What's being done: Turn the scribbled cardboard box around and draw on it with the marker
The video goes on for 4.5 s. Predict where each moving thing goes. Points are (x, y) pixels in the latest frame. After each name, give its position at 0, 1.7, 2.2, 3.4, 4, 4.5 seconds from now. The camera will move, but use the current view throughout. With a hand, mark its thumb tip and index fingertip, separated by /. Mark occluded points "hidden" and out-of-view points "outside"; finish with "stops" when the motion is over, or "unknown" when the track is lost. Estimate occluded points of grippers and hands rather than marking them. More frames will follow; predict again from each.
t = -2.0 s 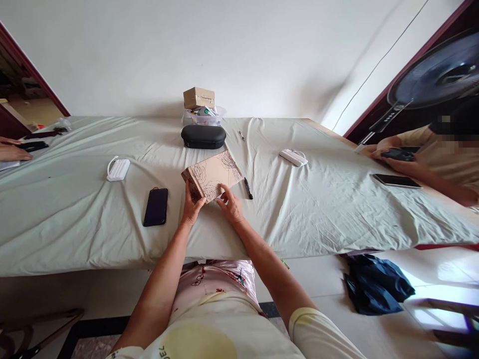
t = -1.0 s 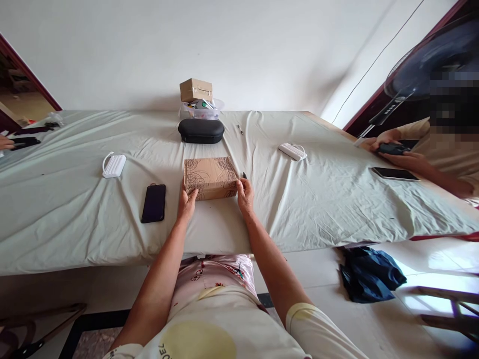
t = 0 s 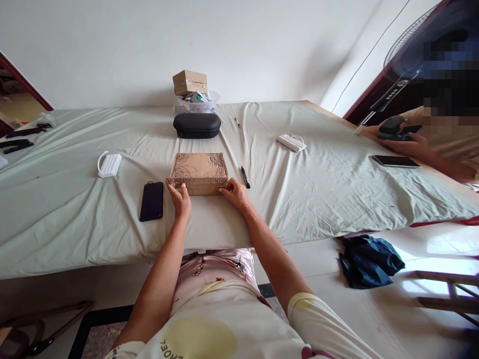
scribbled cardboard box: (199, 173) (202, 168) (208, 166) (212, 170) (212, 167) (206, 168)
left hand: (182, 183)/(165, 177) (205, 189)/(196, 177) (200, 188)/(195, 186) (192, 187)/(193, 193) (185, 183)/(186, 184) (187, 183)/(183, 185)
right hand: (219, 189)/(228, 189) (232, 176)/(234, 170) (220, 182)/(222, 176) (239, 174)/(242, 166) (239, 174)/(237, 172) (229, 179)/(232, 168)

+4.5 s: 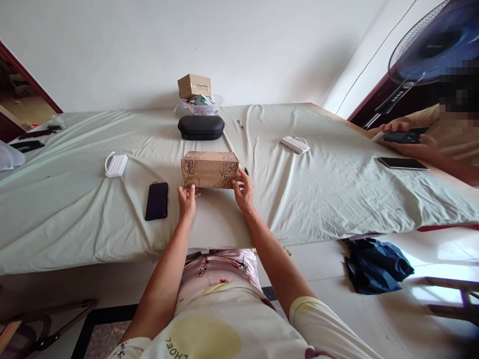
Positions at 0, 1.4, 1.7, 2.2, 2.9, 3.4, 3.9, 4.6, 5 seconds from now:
scribbled cardboard box: (210, 170) (210, 170) (202, 174) (200, 168) (203, 165) (203, 169) (206, 166) (213, 168) (210, 168)
left hand: (192, 183)/(188, 185) (202, 186)/(183, 180) (189, 184)/(171, 179) (214, 192)/(201, 177) (210, 191)/(209, 181) (204, 190)/(199, 180) (192, 185)/(192, 187) (195, 188)/(188, 185) (200, 189)/(188, 177)
right hand: (233, 180)/(236, 169) (226, 184)/(239, 169) (233, 184)/(232, 176) (216, 195)/(210, 184) (214, 194)/(211, 180) (224, 184)/(224, 180) (229, 181)/(230, 178) (235, 180)/(232, 178) (226, 187)/(228, 173)

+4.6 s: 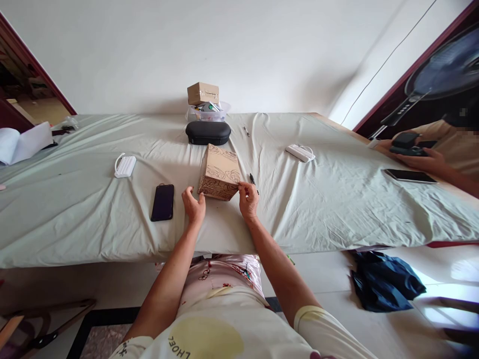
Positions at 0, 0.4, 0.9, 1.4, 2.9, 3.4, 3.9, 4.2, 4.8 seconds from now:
left hand: (200, 192)/(193, 188) (206, 193)/(195, 180) (200, 193)/(200, 192) (199, 193)/(197, 191) (204, 194)/(197, 185) (208, 194)/(201, 186) (208, 194)/(203, 188) (207, 192)/(205, 192) (205, 195)/(204, 198)
right hand: (241, 186)/(238, 184) (231, 192)/(233, 178) (232, 192)/(232, 188) (234, 188)/(232, 187) (223, 192)/(227, 195) (220, 197)/(228, 196) (226, 193)/(231, 195) (231, 189)/(233, 192) (228, 190)/(232, 191)

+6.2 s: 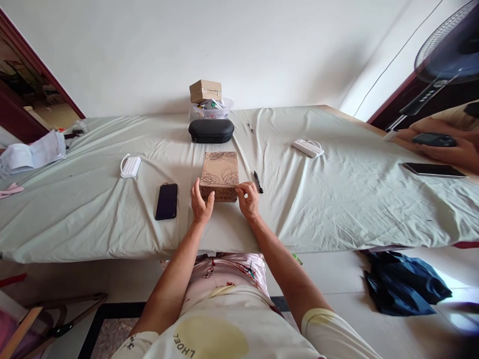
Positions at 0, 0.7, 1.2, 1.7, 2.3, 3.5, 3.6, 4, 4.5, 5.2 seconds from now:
left hand: (211, 191)/(200, 179) (213, 193)/(212, 183) (215, 194)/(217, 186) (199, 189)/(201, 183) (202, 193)/(198, 189) (201, 190)/(195, 183) (202, 192)/(196, 185) (202, 193)/(196, 184) (202, 194)/(196, 185) (199, 195)/(198, 187)
right hand: (238, 188)/(235, 188) (220, 203)/(212, 193) (224, 198)/(217, 189) (242, 186)/(244, 176) (240, 188)/(243, 187) (244, 185)/(245, 181) (244, 185)/(245, 183) (240, 191)/(243, 185) (241, 193)/(243, 184) (244, 194)/(244, 183)

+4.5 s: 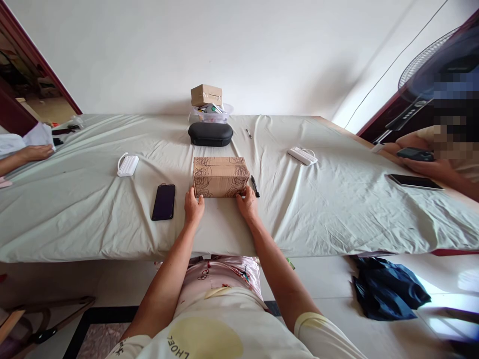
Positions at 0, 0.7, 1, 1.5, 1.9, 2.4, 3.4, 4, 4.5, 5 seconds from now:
left hand: (199, 196)/(194, 187) (197, 196)/(196, 189) (196, 196)/(196, 189) (195, 190)/(193, 186) (197, 190)/(194, 182) (215, 197)/(210, 184) (209, 196)/(201, 186) (208, 198)/(202, 186) (209, 194)/(207, 184) (217, 192)/(213, 179)
right hand: (238, 196)/(240, 188) (241, 197)/(241, 187) (241, 197)/(241, 187) (243, 190)/(248, 180) (245, 189)/(245, 182) (222, 203)/(217, 194) (235, 189)/(235, 190) (232, 194)/(229, 182) (239, 192)/(240, 181) (225, 194)/(231, 196)

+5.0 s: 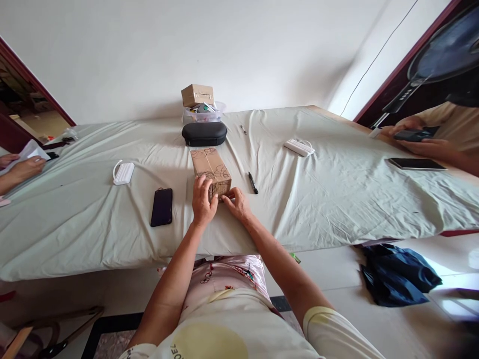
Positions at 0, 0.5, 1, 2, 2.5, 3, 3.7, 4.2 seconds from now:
scribbled cardboard box: (210, 172) (210, 174) (204, 175) (218, 179) (218, 178) (217, 177) (214, 178) (211, 180)
left hand: (214, 193)/(208, 180) (211, 195)/(204, 183) (212, 195)/(186, 181) (200, 195)/(196, 183) (205, 201)/(195, 190) (205, 199)/(194, 185) (201, 194)/(187, 182) (204, 195)/(192, 183)
right hand: (223, 194)/(228, 195) (222, 194)/(225, 190) (215, 205)/(210, 198) (237, 187)/(246, 170) (234, 188)/(245, 173) (237, 193)/(243, 173) (239, 187)/(238, 181) (213, 207)/(209, 199)

